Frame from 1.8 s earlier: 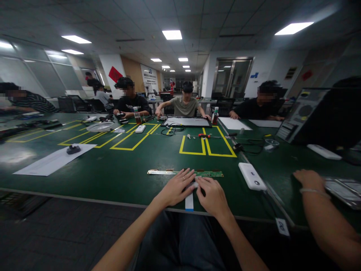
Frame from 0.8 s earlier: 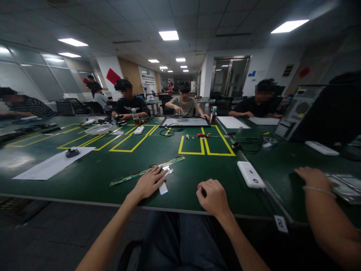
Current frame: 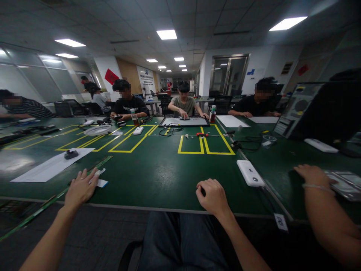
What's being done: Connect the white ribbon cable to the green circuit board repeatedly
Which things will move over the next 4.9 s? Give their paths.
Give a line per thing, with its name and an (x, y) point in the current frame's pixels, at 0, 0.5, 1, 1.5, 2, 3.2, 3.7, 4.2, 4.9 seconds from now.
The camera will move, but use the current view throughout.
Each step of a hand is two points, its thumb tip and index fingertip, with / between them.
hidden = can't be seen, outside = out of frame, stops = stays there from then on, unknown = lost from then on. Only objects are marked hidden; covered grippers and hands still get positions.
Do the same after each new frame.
long green circuit board: (71, 187) (69, 187) (69, 187) (69, 187) (69, 187) (102, 181) (176, 176) stops
white ribbon cable: (97, 180) (99, 181) (106, 181) (170, 189) (183, 195) (182, 195) (183, 195) (184, 197) (184, 199)
left hand: (97, 176)/(95, 170) (97, 177)/(91, 173) (107, 179)/(106, 177) (170, 186)/(175, 179) (179, 190)/(183, 182) (120, 177)/(115, 171) (182, 185)/(185, 173) (186, 188)/(191, 179) (186, 191)/(192, 179)
right hand: (201, 187)/(199, 190) (200, 187)/(198, 190) (200, 187)/(198, 190) (198, 189)/(191, 184) (196, 191)/(189, 186) stops

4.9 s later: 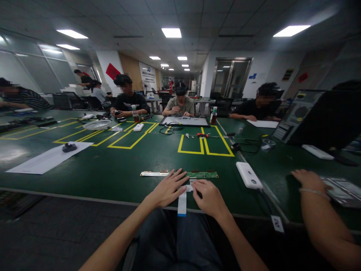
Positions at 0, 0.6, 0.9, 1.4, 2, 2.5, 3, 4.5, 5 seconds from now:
long green circuit board: (179, 174) (179, 175) (179, 175) (180, 175) (179, 175) (180, 174) (177, 174) (46, 189) (47, 184)
white ribbon cable: (183, 198) (184, 197) (184, 197) (184, 197) (184, 197) (185, 197) (183, 195) (80, 175) (83, 177)
left hand: (186, 190)/(191, 178) (187, 191)/(191, 178) (187, 191)/(191, 178) (188, 190)/(190, 178) (186, 191)/(190, 183) (187, 196)/(194, 186) (186, 193)/(193, 184) (78, 172)/(69, 169) (81, 175)/(76, 171)
right hand: (195, 189)/(189, 185) (194, 188)/(190, 182) (195, 186)/(191, 181) (195, 187)/(190, 182) (195, 186)/(191, 181) (198, 184)/(193, 180) (199, 185)/(196, 186) stops

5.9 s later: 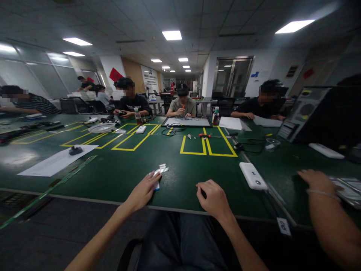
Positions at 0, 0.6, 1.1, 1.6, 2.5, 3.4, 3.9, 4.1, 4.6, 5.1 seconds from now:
long green circuit board: (54, 187) (54, 187) (54, 187) (83, 181) (126, 174) (180, 173) (183, 172) stops
white ribbon cable: (157, 178) (188, 193) stops
left hand: (154, 184)/(162, 175) (184, 202)/(195, 188) (104, 176)/(92, 171) unknown
right hand: (200, 188)/(195, 188) (198, 191)/(191, 187) (198, 191)/(192, 188) (198, 190)/(191, 187) (198, 190)/(192, 188) (199, 189)/(192, 185) (198, 190)/(192, 182) stops

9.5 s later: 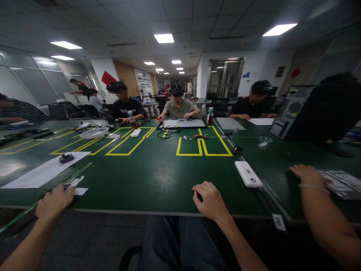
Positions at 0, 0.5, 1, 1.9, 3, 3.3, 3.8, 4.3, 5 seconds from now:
long green circuit board: hidden (48, 195) (48, 195) (48, 195) (57, 192) (110, 177) (170, 175) (174, 175) (177, 175)
white ribbon cable: hidden (82, 188) (125, 184) (185, 195) stops
right hand: (197, 192)/(192, 192) (197, 193)/(192, 192) (196, 192)/(189, 188) (195, 193)/(188, 188) (195, 192)/(188, 189) (195, 191)/(188, 188) (195, 192)/(188, 188) (197, 190)/(190, 181) (194, 192)/(189, 181)

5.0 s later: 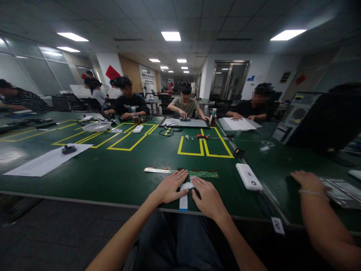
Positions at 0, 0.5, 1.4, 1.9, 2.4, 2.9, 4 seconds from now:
left hand: (189, 192)/(191, 173) (189, 191)/(192, 175) (188, 188)/(192, 175) (188, 189)/(192, 175) (188, 189)/(192, 176) (188, 188)/(192, 176) (187, 190)/(195, 180)

